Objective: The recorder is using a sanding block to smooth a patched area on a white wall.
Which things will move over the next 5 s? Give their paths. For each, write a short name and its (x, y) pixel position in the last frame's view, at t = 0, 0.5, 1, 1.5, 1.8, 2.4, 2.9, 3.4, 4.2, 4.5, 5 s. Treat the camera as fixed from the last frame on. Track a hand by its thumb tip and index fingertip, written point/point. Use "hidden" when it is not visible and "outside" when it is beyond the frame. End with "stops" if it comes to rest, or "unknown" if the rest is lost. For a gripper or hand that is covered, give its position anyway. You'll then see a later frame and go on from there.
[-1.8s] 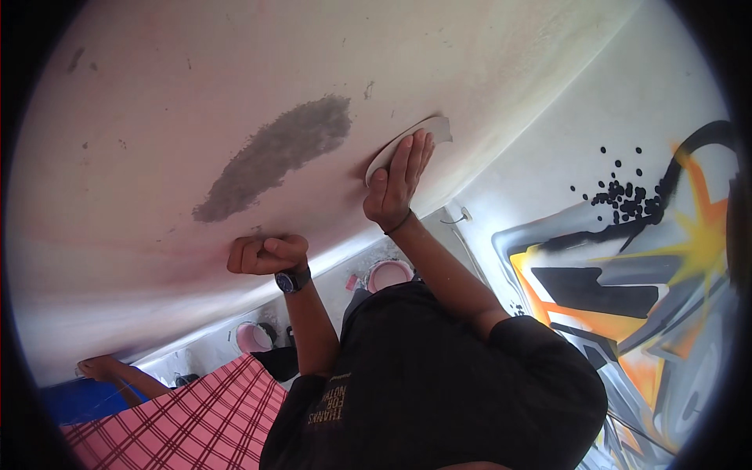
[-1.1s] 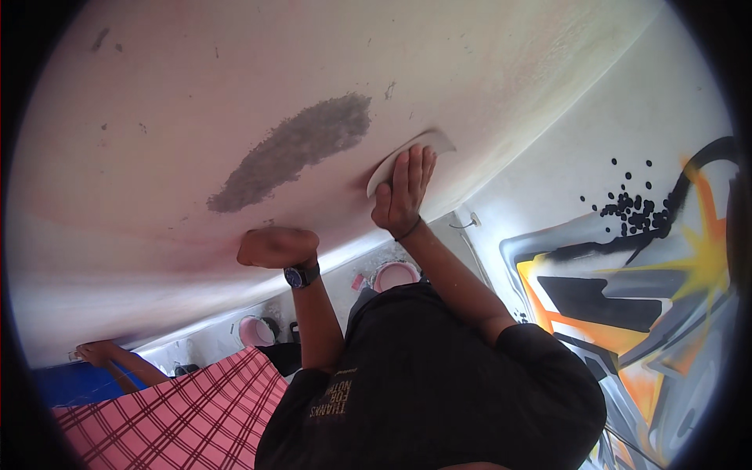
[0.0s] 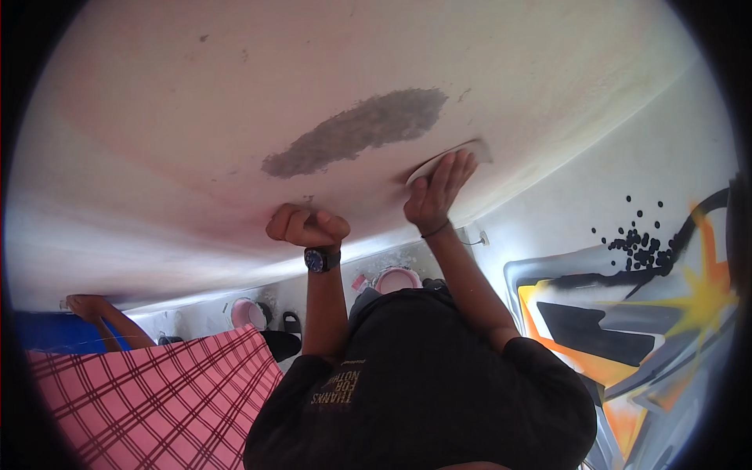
left hand: (319, 208)/(305, 208) (333, 203)/(297, 186) (335, 208)/(296, 181) (337, 214)/(294, 179) (331, 216)/(287, 182) (317, 228)/(273, 189) (315, 229)/(276, 188) (315, 227)/(275, 187) (315, 227)/(274, 187) (313, 227)/(273, 188) (311, 229)/(268, 190)

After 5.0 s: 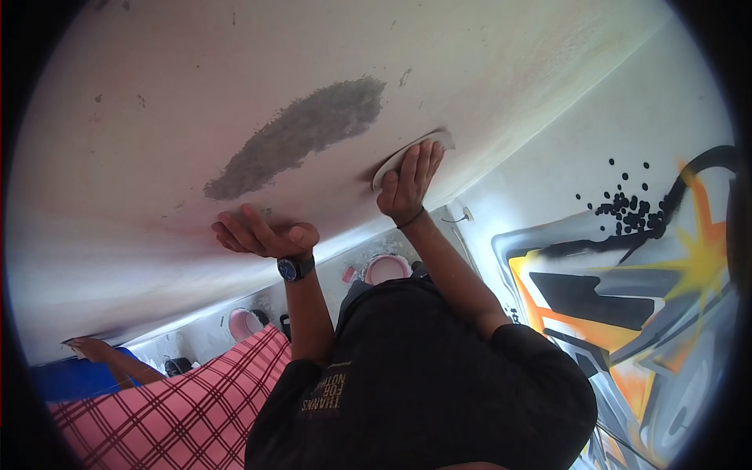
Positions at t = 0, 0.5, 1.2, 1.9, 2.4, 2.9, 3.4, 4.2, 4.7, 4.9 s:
folded sandpaper sheet: (411, 153) (441, 133) (426, 145) (426, 143) (444, 120) (437, 137) (440, 134) (465, 117) (439, 138) (478, 107)
left hand: (290, 236)/(242, 204) (297, 237)/(251, 205) (305, 234)/(259, 204) (305, 232)/(257, 204) (301, 230)/(255, 203) (310, 226)/(263, 200) stops
right hand: (390, 172)/(416, 140) (412, 159)/(447, 127) (399, 168)/(433, 133) (397, 166)/(436, 132) (405, 151)/(439, 113) (394, 165)/(431, 127) (406, 159)/(450, 121) (426, 143)/(471, 107) (408, 160)/(447, 123) (433, 135)/(481, 98)

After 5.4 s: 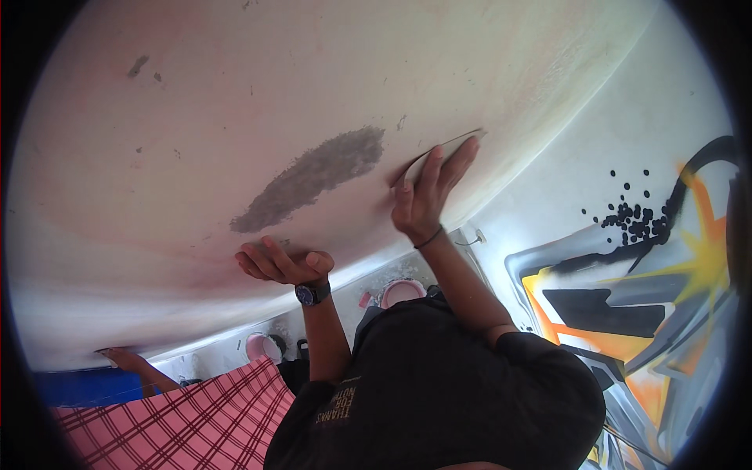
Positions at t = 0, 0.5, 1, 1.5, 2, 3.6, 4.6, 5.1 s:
folded sandpaper sheet: (438, 154) (483, 123) (429, 159) (469, 143) (416, 172) (446, 153) (461, 141) (407, 172)
right hand: (413, 175)/(453, 135) (448, 148)/(488, 109) (415, 177)/(439, 139) (435, 171)/(464, 136) (406, 192)/(418, 156) (417, 181)/(441, 144) (422, 170)/(448, 131) (400, 188)/(415, 150)

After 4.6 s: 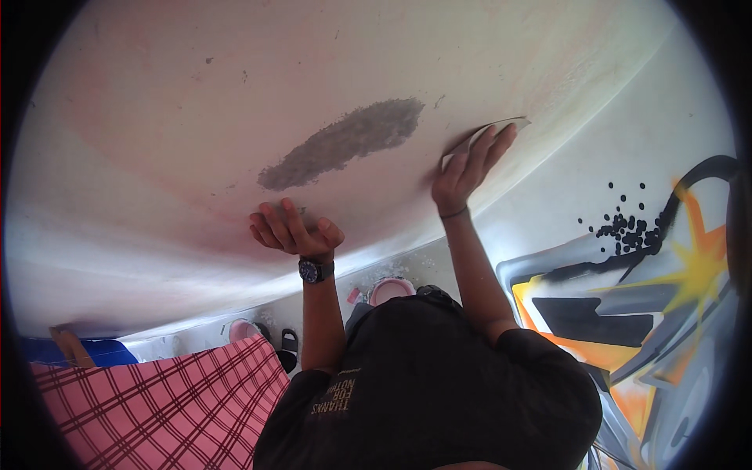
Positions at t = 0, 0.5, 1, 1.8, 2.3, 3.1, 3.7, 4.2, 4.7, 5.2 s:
folded sandpaper sheet: (483, 137) (432, 159) (479, 136) (457, 156) (450, 161) (456, 158) (447, 169) (446, 167) (448, 172) (442, 166)
right hand: (444, 159)/(472, 127) (422, 174)/(442, 140) (441, 157)/(469, 125) (441, 169)/(465, 139) (437, 174)/(460, 144) (437, 176)/(452, 146) (430, 185)/(441, 156) (431, 181)/(440, 154) (434, 183)/(444, 157) (426, 178)/(454, 150)

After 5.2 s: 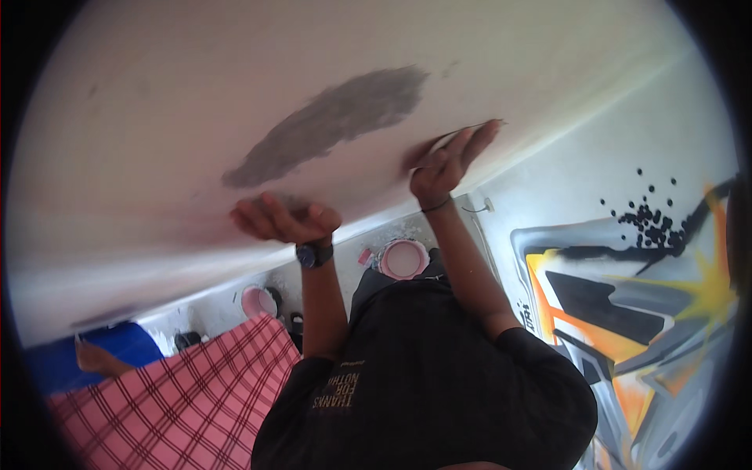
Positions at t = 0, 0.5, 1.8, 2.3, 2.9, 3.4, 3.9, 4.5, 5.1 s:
folded sandpaper sheet: (456, 140) (450, 150) (456, 135) (451, 138) (444, 142) (497, 105) (506, 99) hidden hidden
left hand: (316, 208)/(266, 191) (321, 198)/(277, 179) (294, 205)/(245, 198) (298, 205)/(251, 192) unknown
right hand: (437, 151)/(471, 122) (416, 164)/(472, 128) (408, 160)/(482, 118) unknown

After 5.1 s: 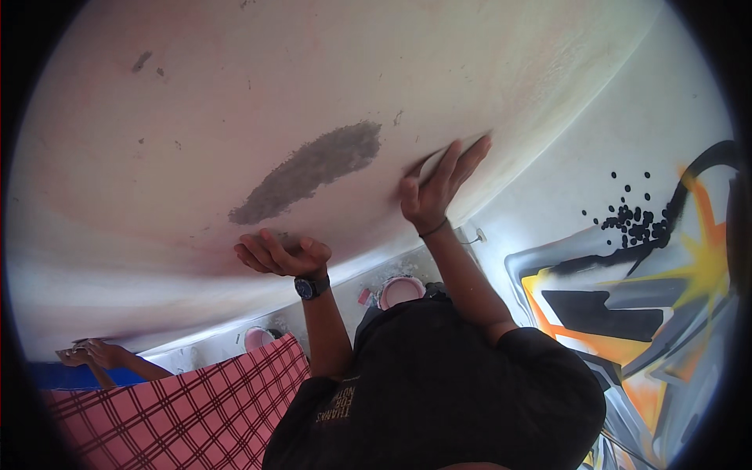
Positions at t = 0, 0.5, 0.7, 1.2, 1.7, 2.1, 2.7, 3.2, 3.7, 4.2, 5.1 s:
folded sandpaper sheet: hidden (469, 145) (472, 145) (478, 146) (494, 134) (499, 129) (483, 145) (495, 131) (475, 150) (449, 165) (404, 190)
left hand: (303, 241)/(260, 230) (307, 239)/(265, 230) (311, 239)/(268, 228) (313, 239)/(271, 229) (314, 239)/(273, 228) (319, 234)/(279, 222) (318, 234)/(284, 217) stops

